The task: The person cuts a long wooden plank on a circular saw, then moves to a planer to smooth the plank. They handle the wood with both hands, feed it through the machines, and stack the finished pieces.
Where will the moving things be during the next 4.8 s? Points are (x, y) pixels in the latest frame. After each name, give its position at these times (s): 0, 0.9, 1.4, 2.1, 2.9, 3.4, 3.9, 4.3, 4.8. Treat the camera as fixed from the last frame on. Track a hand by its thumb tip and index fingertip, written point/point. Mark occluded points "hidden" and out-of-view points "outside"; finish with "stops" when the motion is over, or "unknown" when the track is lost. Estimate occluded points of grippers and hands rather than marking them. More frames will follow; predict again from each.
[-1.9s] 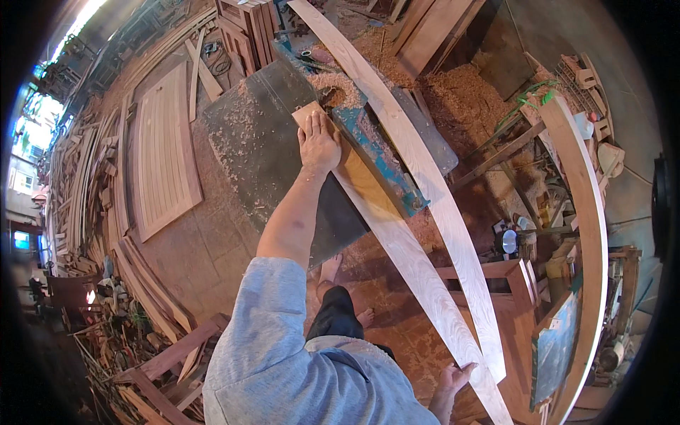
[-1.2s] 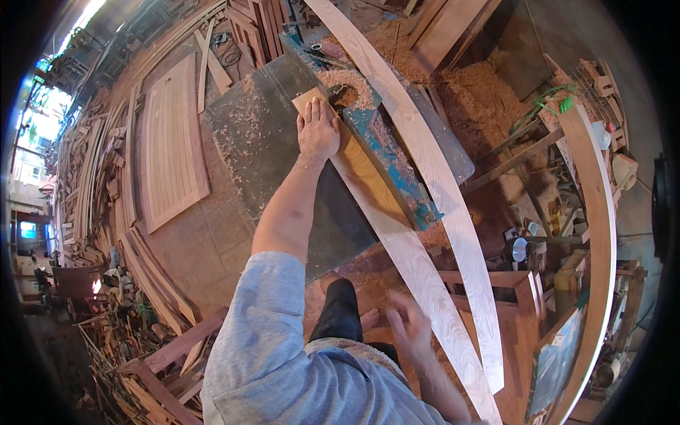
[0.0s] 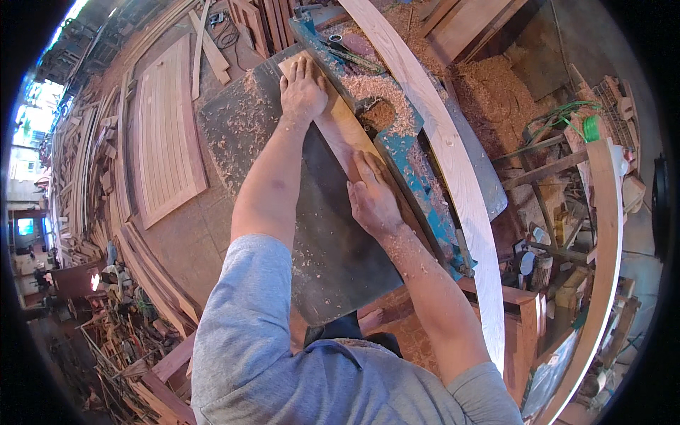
long pale wooden plank: (380, 191) (356, 152) (339, 126) (351, 140) (356, 155) (343, 135) (328, 111) (310, 86) (311, 82)
left hand: (319, 78)/(307, 60) (407, 220)/(389, 185) (378, 181)/(364, 153) (358, 139)/(342, 112) (328, 104)/(315, 84) (391, 264)/(376, 232) (398, 222)/(373, 190) (374, 184)/(349, 154) (353, 149)/(333, 121)
right hand: (351, 183)/(356, 170) (307, 117)/(314, 113) (289, 95)/(295, 88) (332, 186)/(345, 173) (372, 228)/(383, 229) (346, 184)/(357, 180) (321, 137)/(329, 134) (297, 105)/(306, 102) (282, 107)/(293, 100)

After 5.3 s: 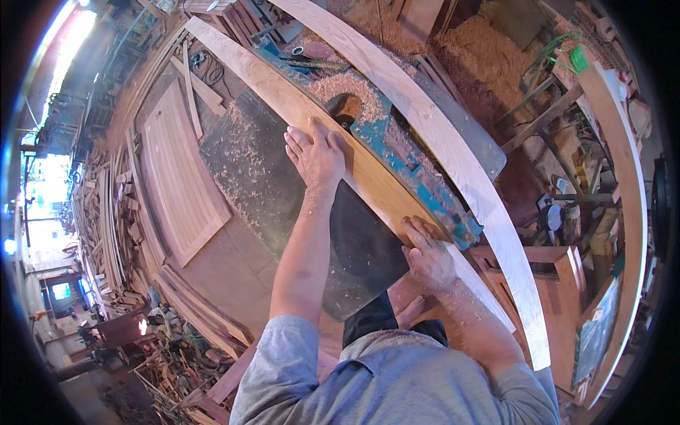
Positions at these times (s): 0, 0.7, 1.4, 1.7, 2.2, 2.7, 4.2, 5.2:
long pale wooden plank: (313, 122) (312, 124) (299, 115) (331, 140) (343, 151) (324, 131) (309, 122) (272, 86)
left hand: (330, 134)/(308, 119) (323, 125)/(305, 110) (327, 141)/(306, 124) (343, 152)/(320, 134) (372, 174)/(345, 157) (332, 134)/(308, 120) (375, 180)/(350, 160) (292, 103)/(274, 93)
right hand: (404, 250)/(410, 242) (400, 240)/(409, 240) (359, 201)/(362, 191) (410, 262)/(417, 253) (477, 326)/(496, 324) (452, 300)/(474, 295) (433, 279)/(440, 275) (342, 186)/(345, 183)

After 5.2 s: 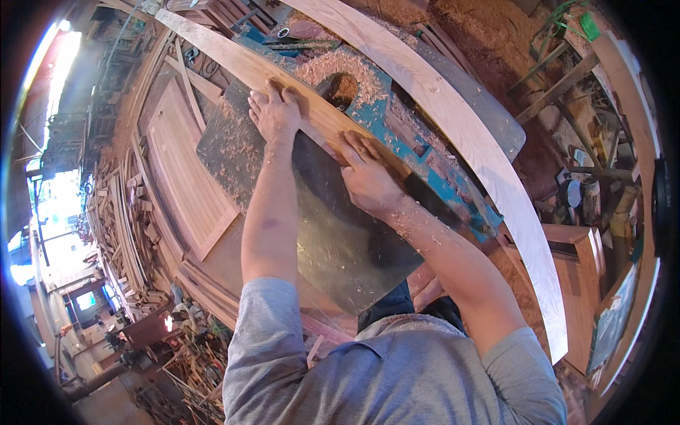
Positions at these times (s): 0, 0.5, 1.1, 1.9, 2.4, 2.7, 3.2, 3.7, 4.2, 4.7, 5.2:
long pale wooden plank: (260, 74) (245, 63) (226, 54) (170, 157) (200, 271) (193, 262) (154, 262) (185, 166) stops
long pale wooden plank: (459, 122) (459, 122) (459, 122) (459, 122) (459, 122) (459, 122) (459, 122) (459, 122) (459, 122) (446, 92) (430, 107)
right hand: (346, 174)/(350, 170) (310, 147)/(314, 141) (289, 122)/(294, 117) (376, 325)/(396, 321) (410, 379)/(421, 373) (387, 383)/(385, 370) (364, 378)/(336, 416) (224, 318)/(224, 300) (532, 248)/(550, 244) (531, 248)/(526, 226) (534, 351)/(533, 335)

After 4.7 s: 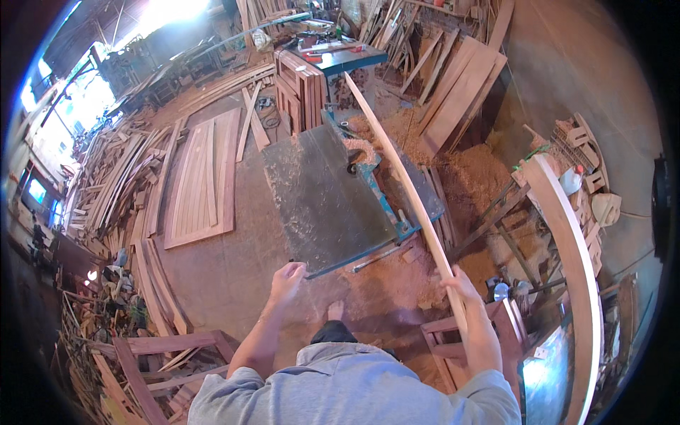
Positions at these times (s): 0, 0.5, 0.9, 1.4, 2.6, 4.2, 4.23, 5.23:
long pale wooden plank: (409, 186) (391, 173) (372, 207) (379, 267) (388, 260) (368, 226) stops
left hand: (302, 265)/(306, 265) (353, 172)/(365, 178) (369, 214)/(386, 227) (356, 208)/(343, 203) (364, 202)/(353, 188) (335, 157)/(327, 148) (337, 160)/(328, 151) (352, 185)/(341, 172)
right hand: (443, 283)/(441, 273) (447, 372)/(446, 362) (426, 383)/(425, 376) (448, 407)/(447, 412) (451, 378)/(461, 394) (422, 319)/(434, 340) (422, 318)/(434, 339) (397, 275)/(408, 291)

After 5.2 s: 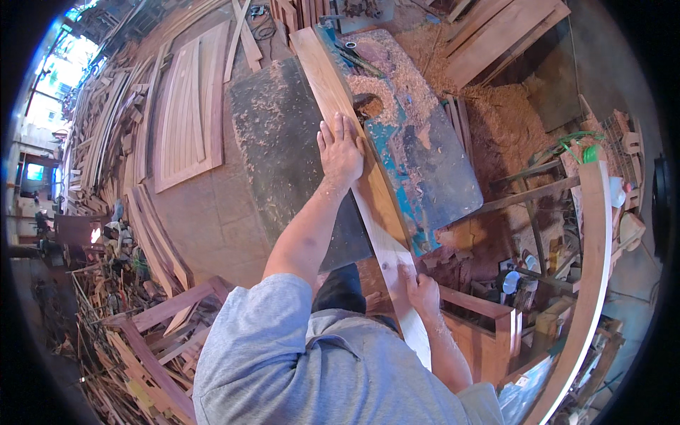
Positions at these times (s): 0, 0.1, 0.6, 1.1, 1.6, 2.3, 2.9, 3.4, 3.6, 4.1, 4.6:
long pale wooden plank: (372, 191) (369, 189) (363, 176) (353, 151) (346, 127) (340, 108) (335, 97) (339, 109) (337, 104) (333, 98) (328, 89)
left hand: (358, 139)/(343, 118) (356, 133)/(341, 113) (352, 129)/(338, 109) (339, 100)/(326, 82) (316, 125)/(307, 110) (368, 177)/(344, 147) (356, 139)/(340, 115) (346, 123)/(334, 103) (339, 110)/(329, 92) (317, 129)/(307, 113) (377, 204)/(356, 172)
right hand: (404, 271)/(415, 286) (402, 266)/(412, 280) (361, 230)/(368, 222) (349, 191)/(350, 173) (331, 149)/(335, 133) (316, 110)/(319, 102) (297, 96)/(304, 93) (366, 230)/(372, 221) (360, 213)/(365, 203) (335, 159)/(342, 154) (323, 125)/(330, 122)

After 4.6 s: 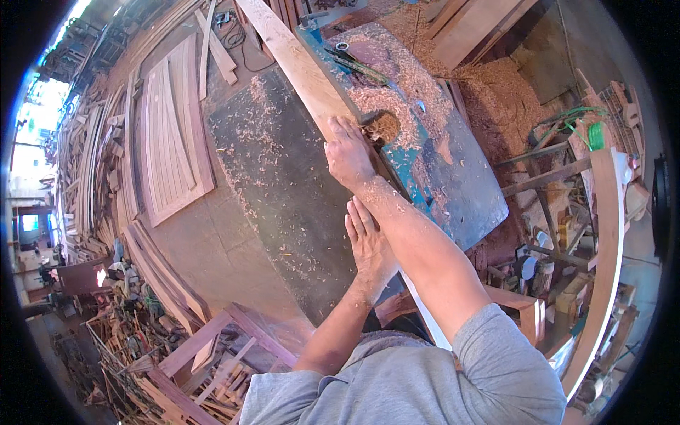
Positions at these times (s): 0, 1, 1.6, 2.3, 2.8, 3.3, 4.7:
long pale wooden plank: (324, 104) (344, 145) (333, 114) (331, 111) (314, 83) (298, 65) (216, 61)
left hand: (399, 228)/(372, 197) (353, 161)/(336, 135) (348, 147)/(330, 122) (367, 173)/(346, 149) (336, 122)/(315, 102) (313, 86)/(295, 72) (264, 52)/(268, 46)
right hand: (325, 147)/(331, 141) (370, 332)/(374, 323) (396, 283)/(399, 276) (387, 257)/(387, 251) (356, 209)/(354, 204) (332, 163)/(329, 157) (357, 315)/(405, 308)

